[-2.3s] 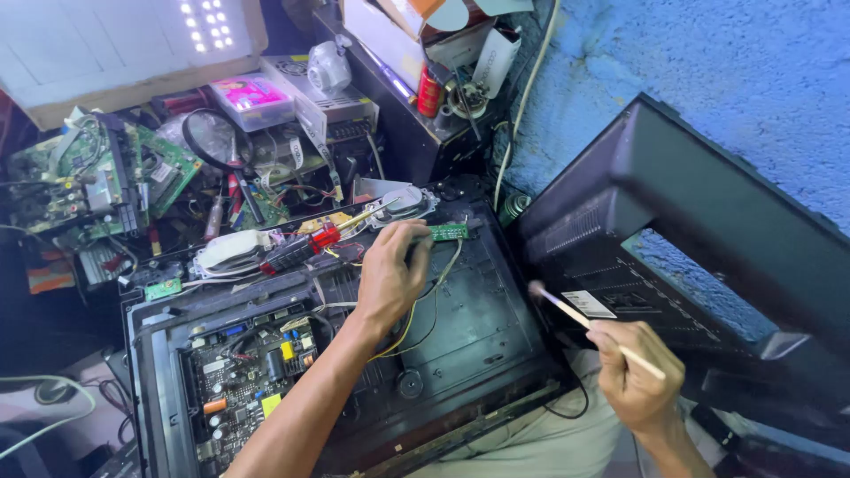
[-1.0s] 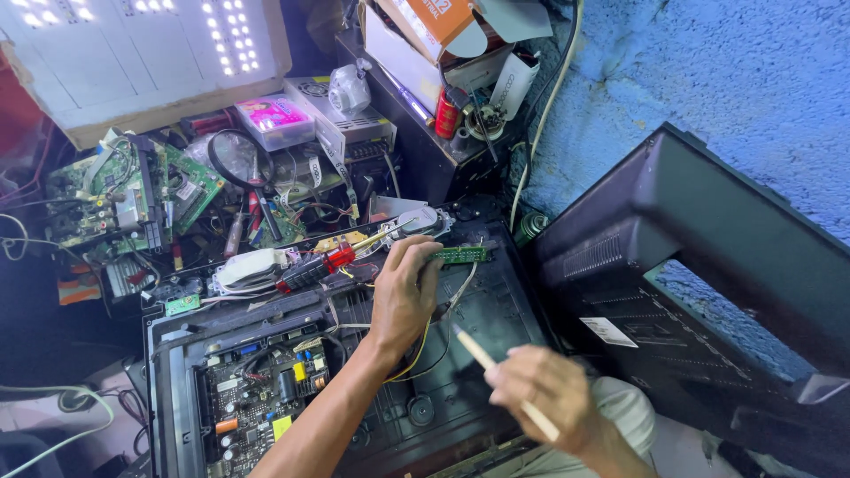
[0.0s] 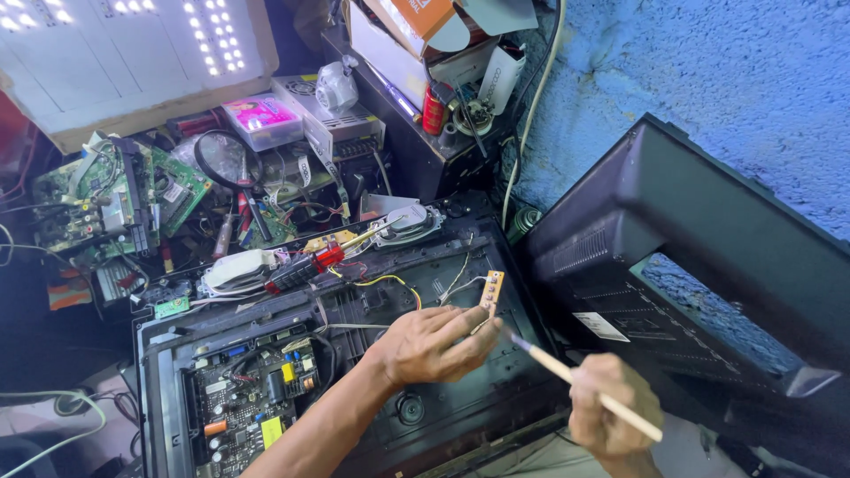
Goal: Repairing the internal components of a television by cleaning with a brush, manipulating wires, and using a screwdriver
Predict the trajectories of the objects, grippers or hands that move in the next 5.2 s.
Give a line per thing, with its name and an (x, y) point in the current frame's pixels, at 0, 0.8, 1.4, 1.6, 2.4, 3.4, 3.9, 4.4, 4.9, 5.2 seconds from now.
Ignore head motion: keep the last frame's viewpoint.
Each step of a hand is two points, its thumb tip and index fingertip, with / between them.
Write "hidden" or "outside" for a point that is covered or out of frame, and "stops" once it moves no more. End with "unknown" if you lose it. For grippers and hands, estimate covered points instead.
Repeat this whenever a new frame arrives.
wooden-handled brush: (574, 380) (403, 236) (424, 256) (443, 251) (444, 250) (473, 262) (459, 250) (465, 253) (454, 248) (455, 250)
narrow button circuit board: (491, 293) (496, 314) (480, 321) stops
left hand: (489, 332)/(497, 320) (422, 243)/(414, 244) (434, 256)/(429, 259) (444, 261)/(435, 266) (464, 259)/(455, 260) (497, 261)/(487, 262) (477, 262)/(463, 264) (484, 260)/(469, 262) (473, 256)/(458, 256) (472, 257)/(463, 259)
right hand: (580, 393)/(572, 377) (500, 266)/(495, 252) (499, 283)/(489, 283) (503, 283)/(490, 283) stops

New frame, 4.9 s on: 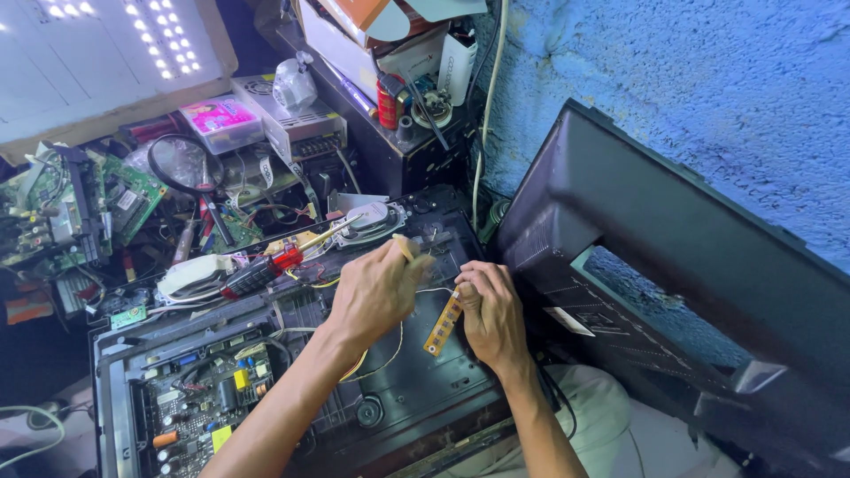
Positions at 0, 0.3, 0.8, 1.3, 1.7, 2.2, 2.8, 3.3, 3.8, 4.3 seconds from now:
wooden-handled brush: (408, 254) (409, 256) (417, 266) (410, 282) (382, 251) (381, 247) (387, 259) (398, 264) (391, 259) (373, 256)
left hand: (428, 262)/(413, 262) (426, 262)/(419, 265) (435, 266)/(431, 264) (436, 274)/(442, 270) (402, 248)/(397, 250) (397, 248)/(386, 261) (405, 251)/(396, 263) (411, 264)/(418, 261) (398, 270)/(411, 259) (398, 250)/(392, 263)

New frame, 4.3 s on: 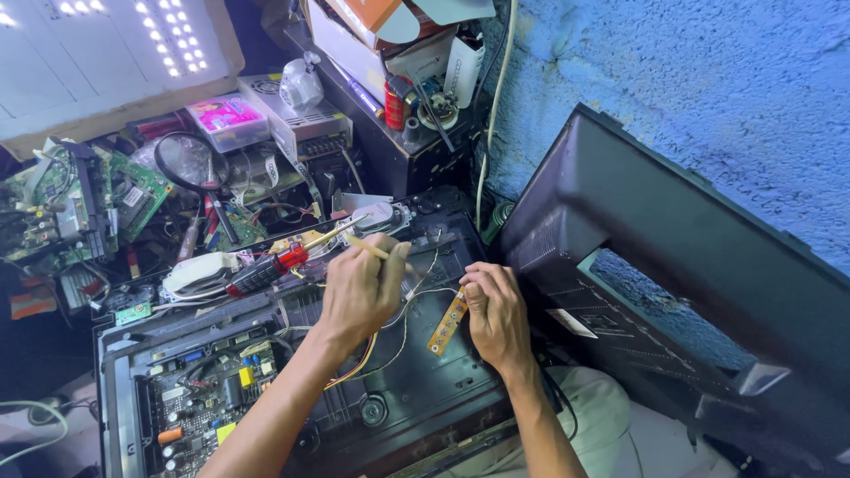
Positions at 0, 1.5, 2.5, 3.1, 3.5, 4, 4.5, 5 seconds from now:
wooden-handled brush: (381, 254) (391, 261) (416, 278) (423, 277) (431, 281) (398, 254) (365, 228) (349, 262)
left hand: (405, 249)/(399, 261) (418, 258)/(412, 264) (440, 271)/(439, 276) (437, 273)/(445, 269) (441, 277)/(452, 267) (418, 252)/(414, 253) (386, 230)/(368, 242) (371, 270)/(355, 283)

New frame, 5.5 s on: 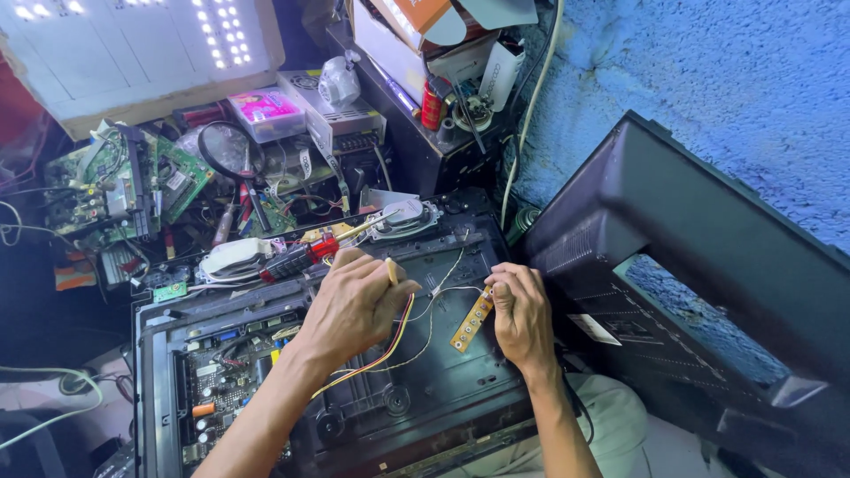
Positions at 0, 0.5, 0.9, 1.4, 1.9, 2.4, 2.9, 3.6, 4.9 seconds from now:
wooden-handled brush: (392, 272) (390, 283) (384, 267) (393, 270) (390, 270) (364, 274) (396, 277) (390, 269) (347, 257)
narrow button circuit board: (471, 321) (472, 322) (472, 322) (472, 323) (472, 322) (474, 324) (472, 321) (473, 320) (456, 344)
left hand: (417, 283)/(400, 289) (416, 280)/(399, 289) (410, 276)/(396, 282) (409, 271)/(388, 282) (410, 270)/(391, 270) (397, 263)/(388, 267) (423, 269)/(416, 265) (414, 264)/(406, 272) (366, 246)/(362, 257)
right hand: (499, 281)/(484, 289) (500, 281)/(485, 290) (500, 282)/(485, 292) (500, 282)/(485, 290) (499, 282)/(485, 290) (498, 283)/(485, 290) (497, 281)/(486, 290) (500, 280)/(486, 287) (421, 273)/(423, 264)

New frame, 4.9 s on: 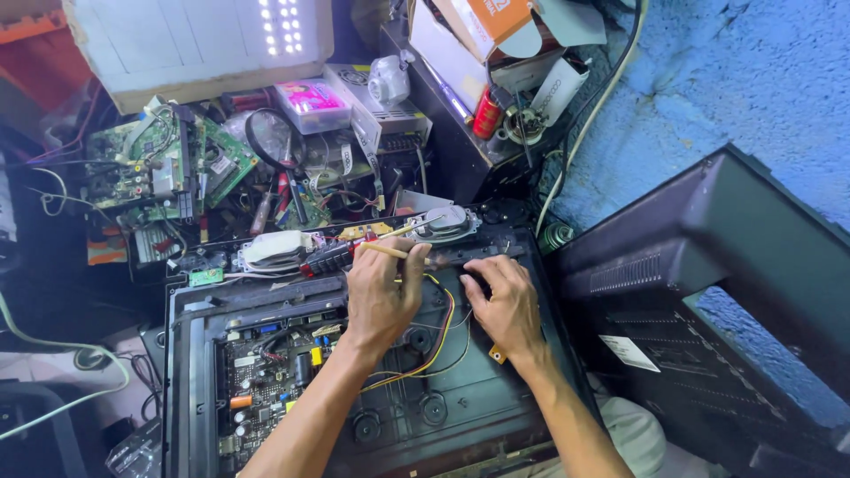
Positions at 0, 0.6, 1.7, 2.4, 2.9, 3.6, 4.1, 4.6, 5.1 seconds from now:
wooden-handled brush: (405, 256) (420, 266) (405, 255) (375, 248) (370, 291) (360, 318) (369, 336) (347, 310) (412, 336)
narrow button circuit board: (498, 352) (503, 346) (497, 348) (504, 349) (529, 305) stops
left hand: (426, 247)/(419, 257) (445, 266)/(442, 276) (419, 243)/(418, 256) (403, 237)/(401, 258) (403, 294)/(390, 297) (403, 305)/(389, 310) (400, 315)/(389, 315) (383, 295)/(379, 297) (435, 331)/(430, 311)
right hand: (463, 277)/(466, 269) (493, 277)/(479, 269) (461, 275)/(459, 267) (471, 303)/(476, 311) (439, 315)/(443, 318) (450, 309)/(446, 315) (449, 309)/(444, 313) (450, 305)/(442, 309) (449, 308)/(448, 307)

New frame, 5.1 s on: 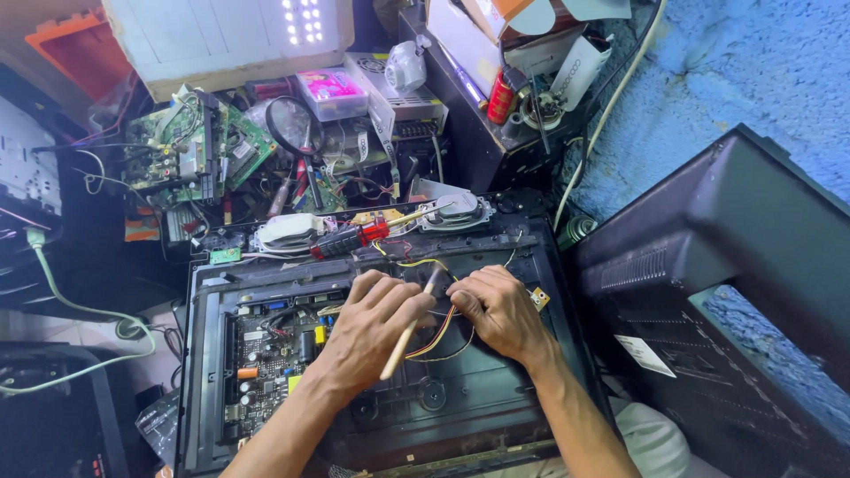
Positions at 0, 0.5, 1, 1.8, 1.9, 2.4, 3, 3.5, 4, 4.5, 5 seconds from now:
wooden-handled brush: (412, 324) (356, 280) (378, 300) (327, 293) (323, 288) (321, 286) (366, 287) (342, 313) (373, 293) (387, 287) (360, 290)
left hand: (435, 320)/(431, 300) (388, 282)/(373, 289) (401, 299)/(388, 301) (354, 286)/(360, 287) (347, 277)/(353, 277) (342, 273)/(343, 283) (394, 291)/(384, 296) (370, 297)/(365, 301) (381, 283)/(373, 289) (395, 297)/(378, 309) (389, 294)/(373, 306)

